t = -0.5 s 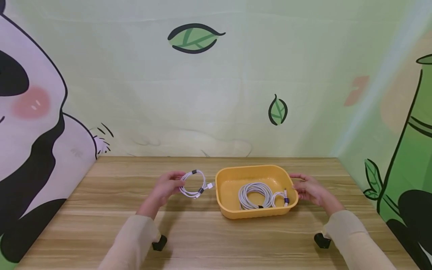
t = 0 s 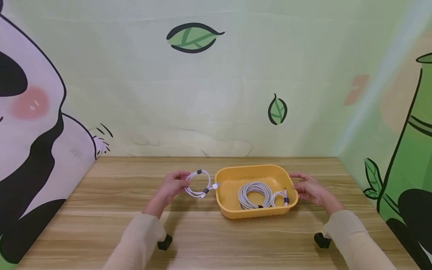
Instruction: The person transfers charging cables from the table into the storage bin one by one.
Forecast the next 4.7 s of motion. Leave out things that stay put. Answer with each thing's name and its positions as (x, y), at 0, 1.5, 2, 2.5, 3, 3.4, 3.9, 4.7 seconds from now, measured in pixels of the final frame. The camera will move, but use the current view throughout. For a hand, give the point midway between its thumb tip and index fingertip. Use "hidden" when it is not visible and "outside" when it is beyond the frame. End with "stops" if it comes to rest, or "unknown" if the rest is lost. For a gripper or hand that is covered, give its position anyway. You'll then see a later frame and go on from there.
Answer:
coiled white charging cable: (199, 184) (223, 181) (227, 180) (228, 179) (229, 180) stops
left hand: (190, 175) (212, 172) (216, 171) (217, 171) stops

